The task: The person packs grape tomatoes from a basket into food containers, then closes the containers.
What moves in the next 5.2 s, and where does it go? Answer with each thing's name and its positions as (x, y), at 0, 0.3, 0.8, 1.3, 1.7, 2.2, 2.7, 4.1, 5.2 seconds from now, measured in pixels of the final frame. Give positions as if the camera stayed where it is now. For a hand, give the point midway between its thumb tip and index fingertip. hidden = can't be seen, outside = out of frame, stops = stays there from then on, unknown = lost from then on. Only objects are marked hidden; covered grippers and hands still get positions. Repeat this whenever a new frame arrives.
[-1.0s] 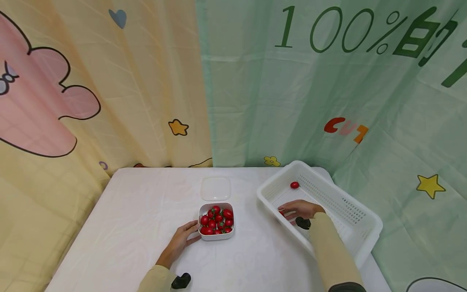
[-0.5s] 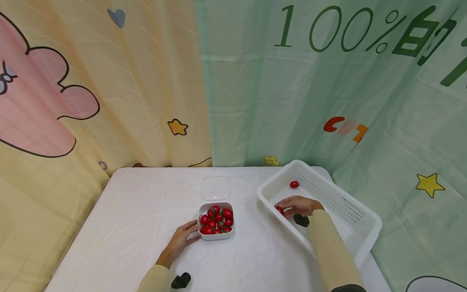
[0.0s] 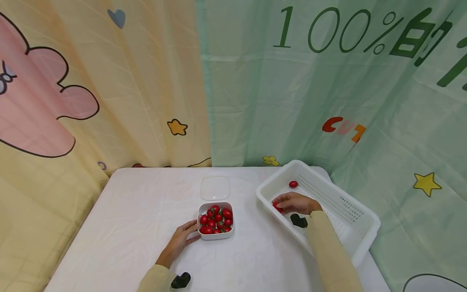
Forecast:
red grape tomato: (277, 206) (276, 204) (273, 200) (257, 203) (241, 209) (228, 217) (228, 225) stops
right hand: (274, 207) (273, 204) (270, 201) (253, 203) (237, 208) (226, 216) (231, 212) (291, 182) (290, 184)

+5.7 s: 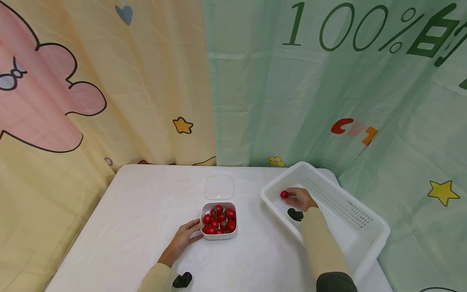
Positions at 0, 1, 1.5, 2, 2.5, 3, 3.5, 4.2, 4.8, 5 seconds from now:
red grape tomato: (285, 195) (276, 204) (276, 202) (275, 200) (267, 197) (243, 206) (227, 213) (225, 215) (227, 215) (229, 214)
right hand: (287, 190) (271, 203) (271, 203) (272, 199) (264, 196) (240, 204) (223, 211) (221, 212) (222, 210) (225, 207)

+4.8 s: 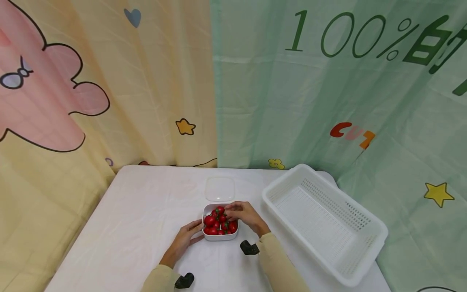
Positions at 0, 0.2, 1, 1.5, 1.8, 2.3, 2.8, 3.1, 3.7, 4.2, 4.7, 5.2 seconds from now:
translucent square container lid: (220, 189) (220, 189) (220, 189) (220, 189) (220, 189) (220, 189) (221, 192) (221, 190) (222, 190) (221, 190) (221, 193) (221, 199)
left hand: (201, 224) (201, 224) (197, 197) (199, 186) (200, 186) (200, 187) (201, 188) (204, 187) (206, 190) (205, 190) (206, 194) (204, 198)
right hand: (224, 211) (227, 208) (234, 191) (237, 184) (236, 183) (237, 183) (235, 186) (235, 185) (235, 184) (235, 185) (234, 189) (233, 196)

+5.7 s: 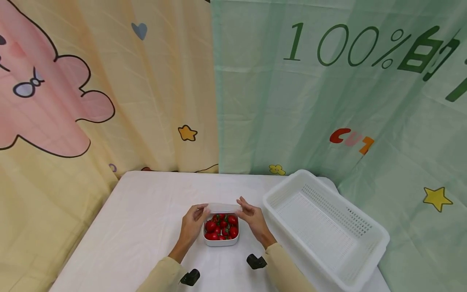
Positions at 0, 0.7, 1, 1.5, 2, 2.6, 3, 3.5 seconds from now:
translucent square container lid: (223, 208) (221, 217) (221, 219) (221, 223) stops
left hand: (206, 209) (205, 219) (205, 225) (205, 232) (205, 232) (207, 227) stops
right hand: (235, 206) (232, 221) (231, 224) stops

